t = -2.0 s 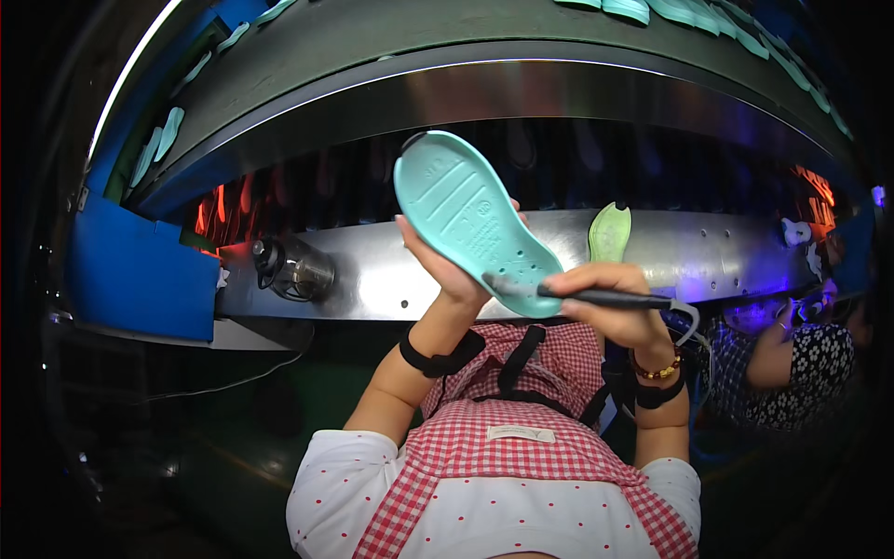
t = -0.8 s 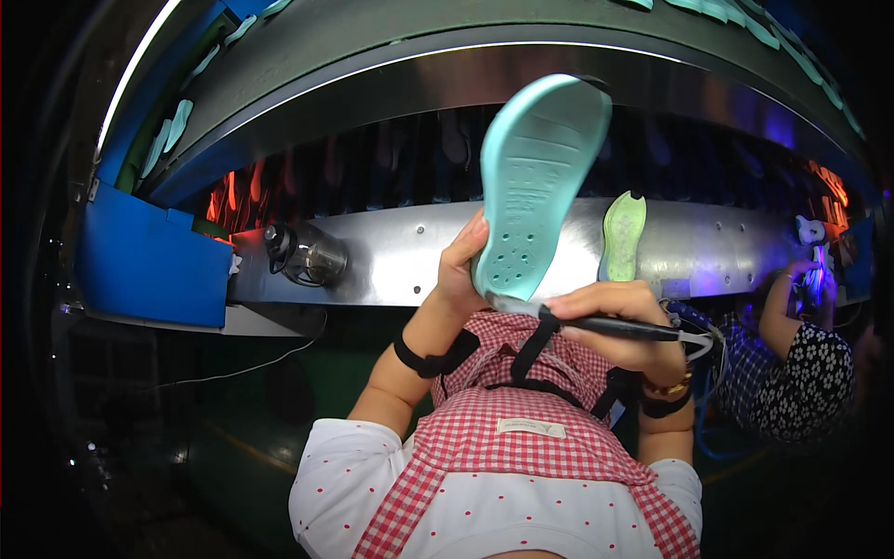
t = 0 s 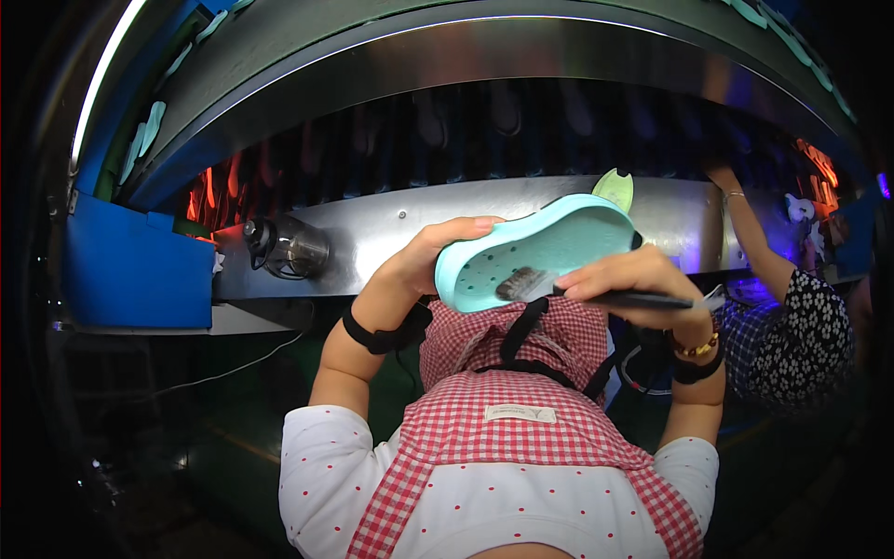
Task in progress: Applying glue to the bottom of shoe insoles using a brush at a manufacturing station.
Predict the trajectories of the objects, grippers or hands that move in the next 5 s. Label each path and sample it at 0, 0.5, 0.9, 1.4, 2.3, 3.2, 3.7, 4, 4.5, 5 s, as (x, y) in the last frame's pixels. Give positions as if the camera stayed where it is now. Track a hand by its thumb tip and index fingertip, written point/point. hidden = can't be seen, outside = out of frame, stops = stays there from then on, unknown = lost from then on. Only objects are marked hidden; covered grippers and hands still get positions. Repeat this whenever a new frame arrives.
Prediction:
black-handled glue brush: (598, 293) (607, 342) (571, 265) (568, 310) (580, 254) (579, 308) (595, 300) (616, 282) (633, 190) (648, 228)
turquoise shoe sole: (538, 254) (503, 252) (509, 243) (489, 231) (492, 157) (504, 145) (554, 239) (538, 233) (544, 219) (284, 100)
left hand: (488, 222)/(525, 235) (419, 192)/(478, 224) (447, 204)/(523, 197) (415, 199)/(507, 176) (419, 178)/(508, 150) (436, 154)/(504, 138) (524, 205)/(548, 217) (507, 208)/(527, 216) (509, 210)/(544, 215) (211, 153)/(257, 100)
right hand: (589, 308)/(577, 295) (594, 353)/(587, 337) (557, 269)/(553, 252) (544, 313)/(537, 295) (583, 262)/(571, 245) (562, 319)/(551, 297) (592, 305)/(571, 296) (614, 287)/(595, 276) (622, 185)/(619, 170) (667, 233)/(654, 213)

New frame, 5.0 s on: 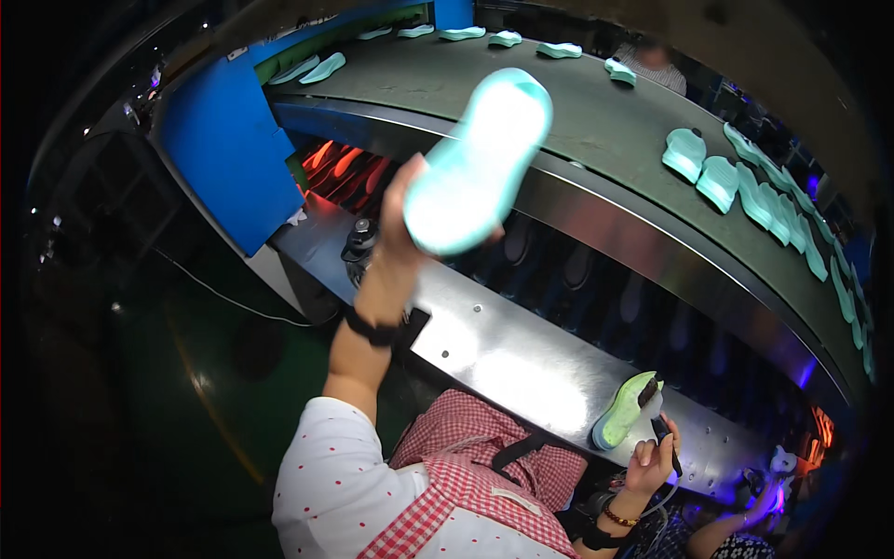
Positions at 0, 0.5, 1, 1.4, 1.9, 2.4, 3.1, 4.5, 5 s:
black-handled glue brush: (661, 428) (662, 435) (652, 455) (629, 400) (655, 436) (645, 439) (650, 442) (623, 391) (645, 412)
turquoise shoe sole: (479, 162) (374, 66) stops
turquoise shoe sole: (683, 154) (683, 154) (683, 154) (683, 154) (683, 154) (679, 144) (698, 166) (581, 408) (580, 404)
left hand: (413, 159)/(477, 155) (621, 508)/(613, 525) outside unknown
right hand: (673, 437)/(672, 419) (669, 440)/(668, 428) (657, 454)/(658, 443) (631, 401)/(627, 389) (663, 440)/(665, 427) (650, 439)/(650, 428) (656, 442)/(657, 429) (611, 389)/(614, 375) (622, 421)/(625, 405)

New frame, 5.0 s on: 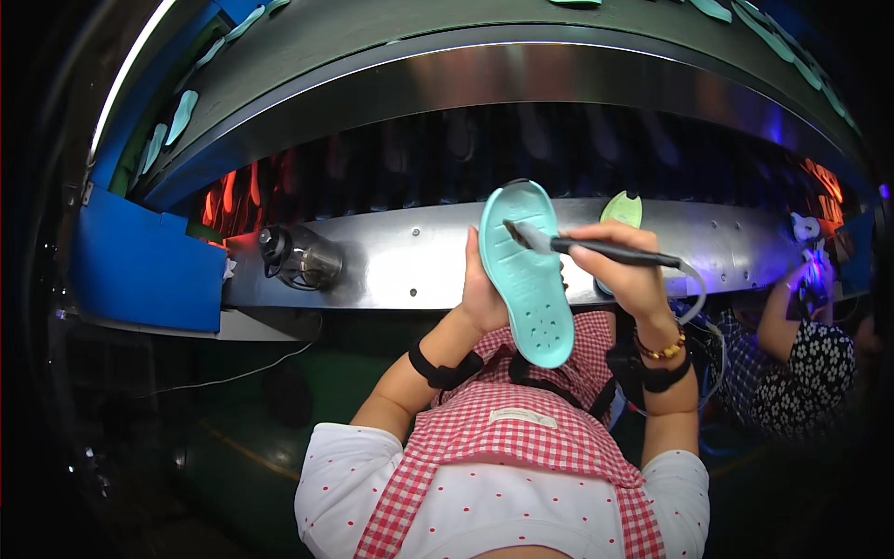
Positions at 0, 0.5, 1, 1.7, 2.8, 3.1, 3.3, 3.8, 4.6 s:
black-handled glue brush: (590, 249) (585, 312) (578, 308) (584, 302) (614, 307) (611, 296) (616, 339) (559, 346) (598, 291)
turquoise shoe sole: (527, 273) (501, 241) (459, 211) (464, 217) (555, 268) (541, 253) (500, 247) (486, 242) (477, 211)
left hand: (462, 228)/(538, 222) (438, 213)/(520, 200) (375, 209)/(463, 162) (371, 207)/(475, 165) (499, 243)/(533, 253) (467, 232)/(511, 241) (424, 196)/(496, 205) (428, 215)/(504, 202) (394, 199)/(476, 162)
right hand: (567, 271)/(561, 252) (569, 316)/(558, 295) (576, 309)/(567, 293) (583, 322)/(574, 301) (608, 324)/(598, 309) (608, 311)/(602, 290) (602, 350)/(596, 328) (547, 337)/(545, 324) (578, 328)/(569, 306)

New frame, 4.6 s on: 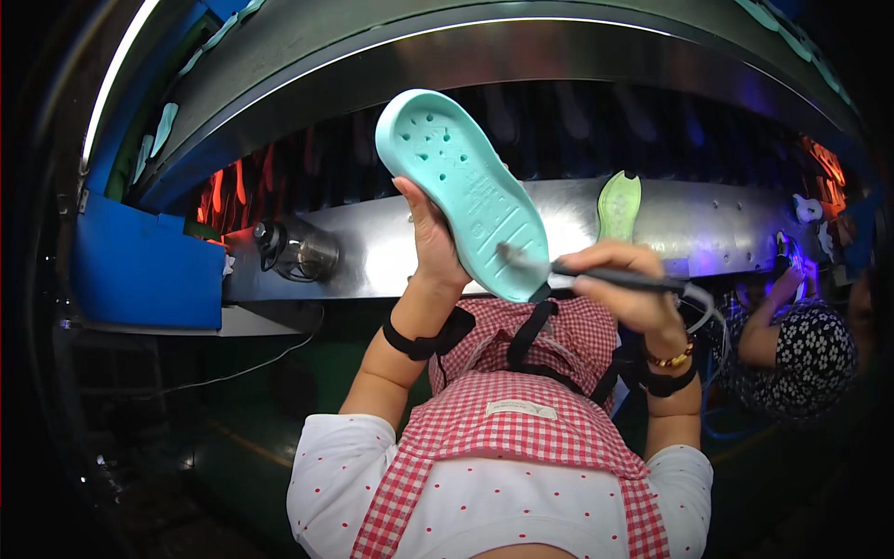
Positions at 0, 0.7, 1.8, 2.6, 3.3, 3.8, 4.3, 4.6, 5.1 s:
black-handled glue brush: (594, 273) (573, 284) (580, 312) (595, 302) (541, 264) (560, 209) (614, 226) (625, 234) (626, 231)
turquoise shoe sole: (468, 196) (506, 167) (551, 252) (523, 240) (524, 211) (513, 212) (405, 173) (323, 111) (182, 97)
left hand: (382, 188)/(465, 146) (439, 197)/(505, 168) (512, 236)/(540, 240) (487, 237)/(515, 239) (491, 213)/(513, 205) (476, 219)/(504, 213) (314, 223)/(363, 187) (250, 169)/(283, 125) (169, 159)/(187, 122)
right hand: (575, 310)/(565, 288) (567, 288)/(557, 266) (575, 327)/(558, 316) (585, 315)/(571, 297) (530, 256)/(530, 246) (548, 211)/(547, 198) (647, 235)/(633, 216) (652, 236)/(638, 220) (647, 230)/(637, 219)

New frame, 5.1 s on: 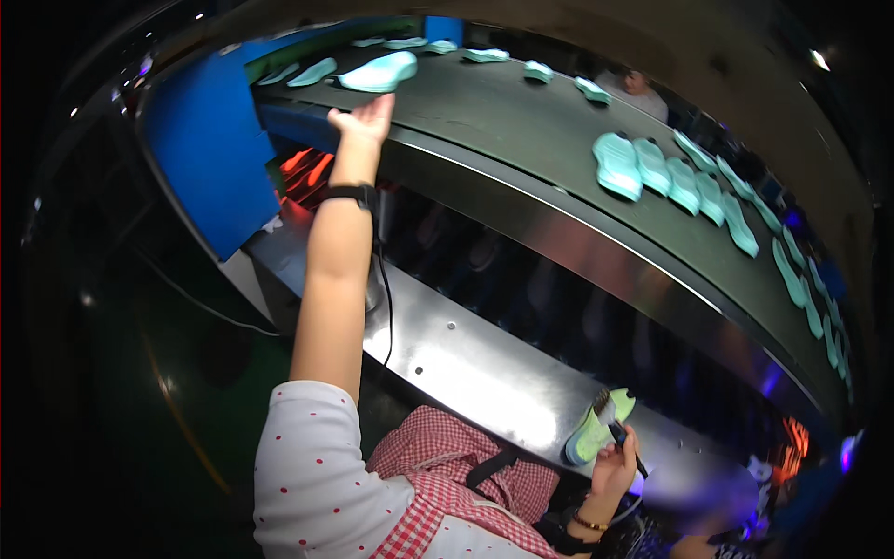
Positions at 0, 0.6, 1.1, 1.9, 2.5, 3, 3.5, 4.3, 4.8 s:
black-handled glue brush: (619, 435) (617, 447) (608, 448) (619, 453) (616, 465) (612, 465) (563, 457) (530, 484) (569, 468)
turquoise shoe sole: (379, 73) (344, 82) stops
turquoise shoe sole: (617, 165) (618, 161) (614, 148) (739, 244) (629, 227) (518, 422) (517, 439) (507, 412) (522, 432)
turquoise shoe sole: (652, 166) (652, 166) (652, 166) (766, 268) (764, 263) (764, 263) hidden hidden hidden
turquoise shoe sole: (683, 186) (683, 186) (683, 186) (786, 291) (785, 286) (785, 286) hidden hidden hidden
turquoise shoe sole: (711, 198) (711, 198) (711, 198) (800, 297) (796, 289) (796, 289) hidden hidden hidden
turquoise shoe sole: (740, 225) (740, 225) (740, 225) (811, 323) (807, 314) (807, 314) hidden hidden hidden
left hand: (344, 111)/(378, 100) (647, 209)/(636, 164) (631, 189)/(649, 168) (750, 276)/(760, 263) (633, 218)/(635, 214) (523, 405)/(545, 417) (502, 398)/(540, 417) (489, 377)/(536, 400) (508, 385)/(559, 412)
right hand: (635, 441)/(631, 430) (623, 448)/(620, 437) (614, 450)/(611, 441) (624, 457)/(621, 447) (625, 469)/(621, 463) (614, 470)/(620, 457) (562, 458)/(563, 445) (522, 480)/(527, 467) (547, 476)/(550, 460)

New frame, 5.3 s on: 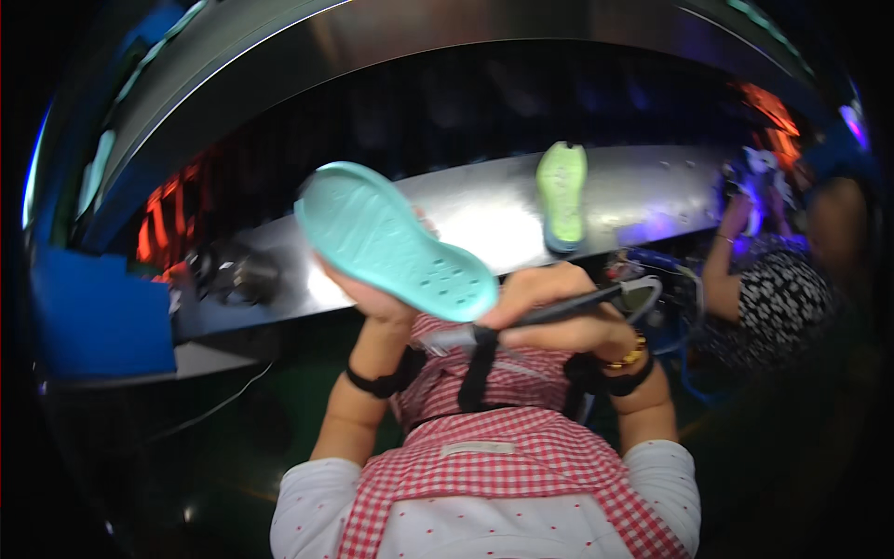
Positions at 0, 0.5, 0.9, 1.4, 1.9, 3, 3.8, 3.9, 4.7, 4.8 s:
black-handled glue brush: (528, 317) (483, 278) (484, 279) (478, 282) (522, 291) (519, 286) (533, 270) (527, 271) (492, 342) (499, 300)
turquoise shoe sole: (394, 245) (376, 251) (387, 251) (381, 255) (375, 221) (467, 209) (444, 257) (442, 254) (392, 258) (400, 258)
left hand: (314, 252)/(384, 197) (309, 253)/(365, 205) (323, 248)/(373, 207) (316, 255)/(366, 213) (298, 225)/(382, 172) (406, 230)/(451, 217) (367, 248)/(417, 251) (362, 248)/(415, 248) (327, 243)/(400, 209) (323, 243)/(402, 207)
right hand: (504, 331)/(487, 306) (467, 295)/(457, 277) (465, 292)/(457, 276) (460, 298)/(451, 282) (504, 307)/(491, 289) (504, 314)/(487, 293) (536, 283)/(524, 266) (532, 290)/(520, 274) (479, 337)/(467, 324) (478, 315)/(465, 297)

